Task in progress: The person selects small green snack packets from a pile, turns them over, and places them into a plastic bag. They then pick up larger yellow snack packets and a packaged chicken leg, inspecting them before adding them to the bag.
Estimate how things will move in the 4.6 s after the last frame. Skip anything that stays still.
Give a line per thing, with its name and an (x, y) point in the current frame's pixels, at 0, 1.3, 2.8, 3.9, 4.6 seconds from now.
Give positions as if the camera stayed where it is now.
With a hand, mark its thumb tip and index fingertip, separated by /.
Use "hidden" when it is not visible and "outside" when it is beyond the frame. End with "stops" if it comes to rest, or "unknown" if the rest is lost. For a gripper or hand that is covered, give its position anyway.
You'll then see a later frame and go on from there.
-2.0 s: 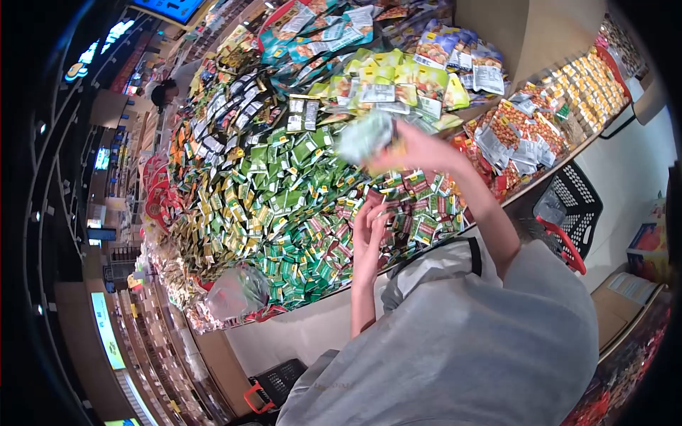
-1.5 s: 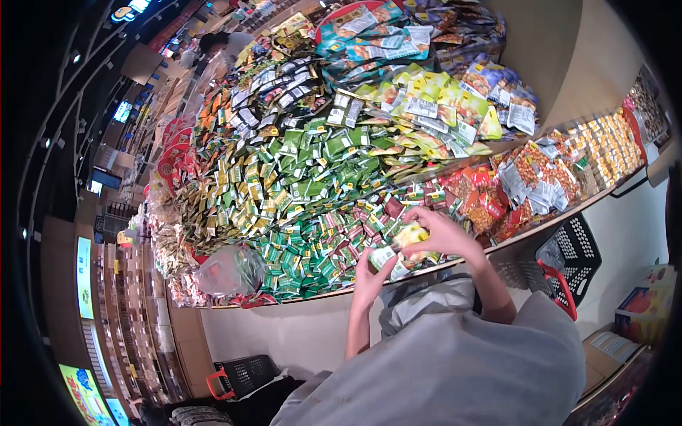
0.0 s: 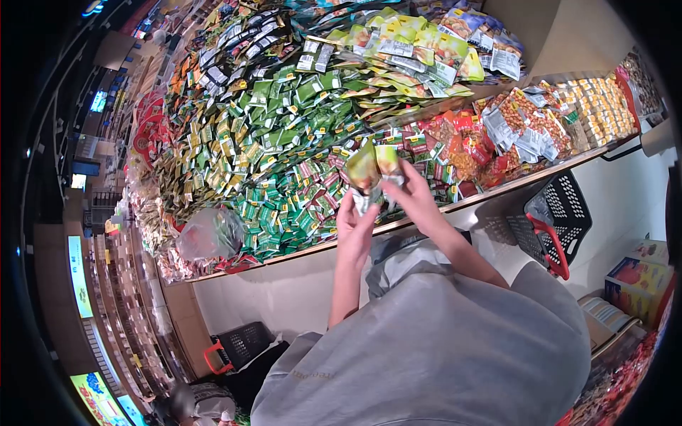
bunch of yellow-green snack packets: (373, 173) (316, 189) (188, 244) hidden hidden
yellow-green snack packet: hidden hidden hidden (402, 49) (410, 62)
left hand: (375, 207)/(358, 182) (324, 210)/(323, 197) (175, 257)/(178, 253) (302, 223)/(308, 224) (380, 207)/(377, 191)
right hand: (382, 185)/(383, 158) (334, 227)/(326, 178) (194, 241)/(183, 229) (414, 66)/(407, 40) (429, 76)/(433, 62)

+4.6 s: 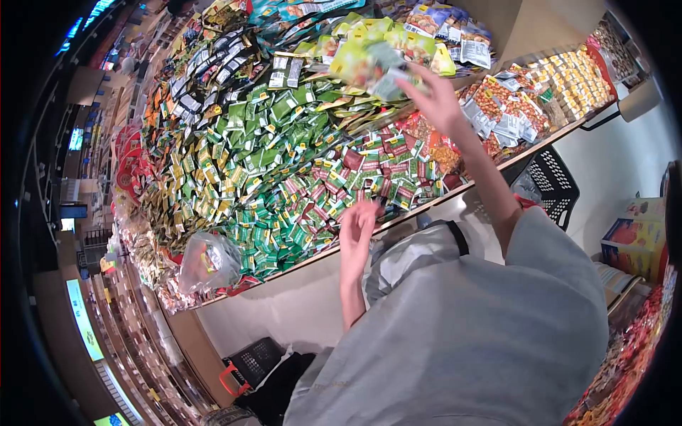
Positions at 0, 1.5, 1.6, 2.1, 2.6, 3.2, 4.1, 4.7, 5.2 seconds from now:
yellow-green snack packet: (362, 64) (351, 228) (350, 226) (344, 243) (336, 241) (291, 252) (189, 279) hidden hidden
yellow-green snack packet: (382, 70) (365, 229) (367, 230) (380, 207) (363, 230) (297, 252) (190, 278) hidden hidden
left hand: (370, 216)/(365, 201) (377, 242)/(355, 226) (380, 245)/(358, 227) (337, 252)/(346, 230) (344, 266)/(301, 251) (309, 278)/(281, 262) (193, 291)/(188, 287) (199, 303)/(195, 304) (276, 270)/(277, 261)
right hand: (402, 82)/(404, 67) (364, 240)/(362, 200) (364, 243)/(359, 200) (403, 199)/(369, 200) (367, 231)/(351, 231) (296, 276)/(296, 256) (193, 276)/(184, 271) (200, 270)/(192, 263) (320, 173)/(323, 161)

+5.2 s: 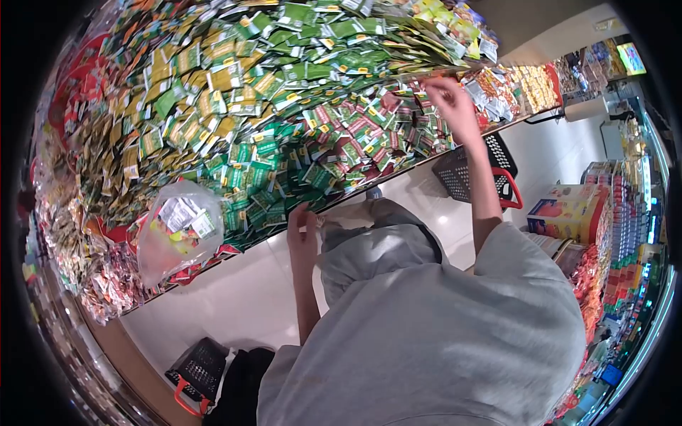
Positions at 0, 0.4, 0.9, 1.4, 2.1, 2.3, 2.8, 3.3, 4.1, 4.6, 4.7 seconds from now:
yellow-green snack packet: hidden (441, 34) (450, 30) (451, 95) (431, 137) (428, 141) (447, 134) (442, 145) (355, 177) (175, 240) (152, 253)
yellow-green snack packet: hidden (446, 35) (455, 33) (455, 98) (467, 112) (461, 124) (454, 130) (468, 125) (374, 178) (170, 229) (149, 246)
left hand: (312, 216)/(308, 205) (378, 179)/(375, 167) (426, 158)/(417, 151) (471, 126)/(438, 101) (446, 148)/(426, 139) (448, 155)/(428, 147) (470, 152)/(453, 138) (461, 161)/(435, 149) (390, 209)/(372, 197) (190, 287)/(181, 283) (170, 276)/(165, 274)
right hand: (430, 91)/(428, 83) (432, 36)/(439, 27) (460, 34)/(456, 32) (474, 131)/(472, 96) (481, 124)/(464, 110) (471, 129)/(454, 119) (464, 140)/(447, 118) (476, 115)/(450, 121) (386, 194)/(363, 164) (199, 248)/(171, 201) (172, 255)/(142, 215)

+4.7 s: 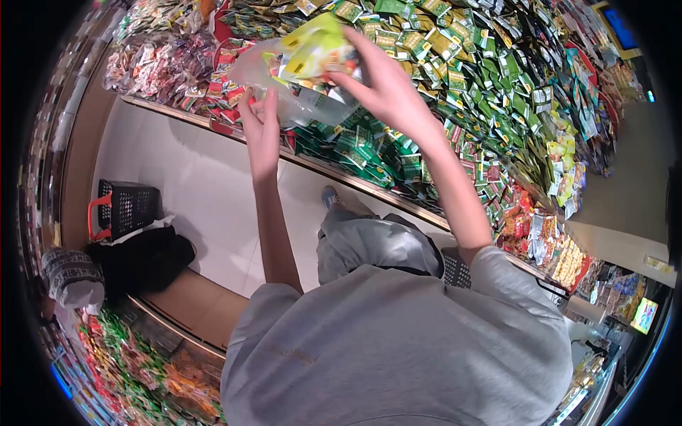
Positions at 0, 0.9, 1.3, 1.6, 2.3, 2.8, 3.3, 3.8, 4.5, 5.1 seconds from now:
clear plastic bag: (290, 92) (309, 80) (309, 80) (309, 80) (309, 80) (309, 80) (309, 80) (309, 80) (309, 80) (304, 81)
yellow-green snack packet: hidden hidden hidden (563, 188) (543, 225) (520, 224) (508, 225) (491, 224) (439, 173) (381, 67)
yellow-green snack packet: hidden hidden hidden (567, 190) (552, 231) (526, 224) (525, 229) (497, 219) (445, 173) (389, 63)
left hand: (269, 92)/(253, 89) (254, 106)/(229, 98) (434, 183)/(439, 179) (464, 201)/(466, 198) (527, 226)/(523, 215) (518, 240)/(512, 220) (505, 229)/(498, 215) (489, 245)/(497, 211) (418, 188)/(416, 176) (299, 109)/(271, 97)
right hand: (331, 77)/(349, 29) (402, 103)/(404, 84) (527, 182)/(532, 175) (547, 189)/(562, 182) (556, 223)/(547, 217) (516, 231)/(528, 214) (523, 232)/(511, 214) (493, 226)/(474, 213) (440, 190)/(430, 174) (386, 95)/(392, 67)

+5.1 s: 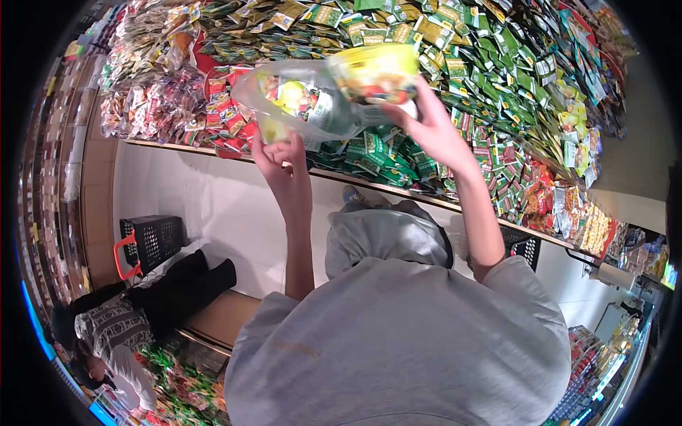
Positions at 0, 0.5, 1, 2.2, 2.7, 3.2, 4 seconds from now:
clear plastic bag: (298, 101) (287, 100) (292, 99) (549, 308) (581, 266) (575, 204) (591, 212)
yellow-green snack packet: (373, 81) (288, 101) hidden hidden hidden hidden hidden
yellow-green snack packet: (380, 75) (294, 104) hidden hidden hidden hidden hidden
left hand: (299, 138)/(268, 129) (264, 129)/(251, 110) (240, 120)/(255, 118) (547, 296)/(536, 292) (578, 261)/(567, 258) (565, 209)/(557, 195) (574, 226)/(572, 212)
right hand: (385, 109)/(385, 75) (315, 93)/(305, 66) (346, 82)/(340, 85) (567, 330)/(564, 327) (604, 278)/(600, 276) (593, 209)/(590, 207) (589, 93)/(598, 75)

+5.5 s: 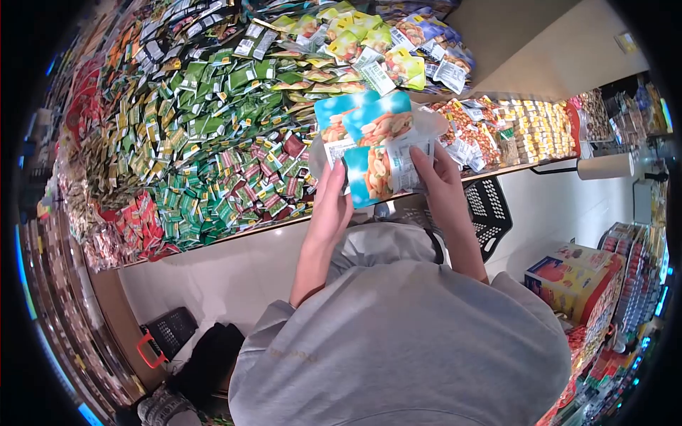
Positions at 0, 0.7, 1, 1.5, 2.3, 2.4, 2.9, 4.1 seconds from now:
teal snack packet: (341, 130) (304, 162) (292, 163) (290, 162) (312, 150) (312, 154) (297, 159) (456, 126)
teal snack packets: (388, 160) (361, 139) (355, 137) (371, 136) (335, 160) (340, 159) (406, 130) (470, 113)
left hand: (344, 163)/(349, 141) (266, 179)/(285, 156) (268, 183)/(281, 163) (271, 175)/(276, 158) (321, 186)/(315, 156) (316, 186)/(312, 156) (277, 178)/(301, 147) (333, 150)/(305, 125)
right hand: (415, 152)/(405, 142) (385, 130)/(376, 122) (371, 147)/(366, 128) (388, 152)/(386, 124) (335, 208)/(339, 136) (342, 200)/(344, 134) (441, 131)/(382, 110) (462, 148)/(445, 112)

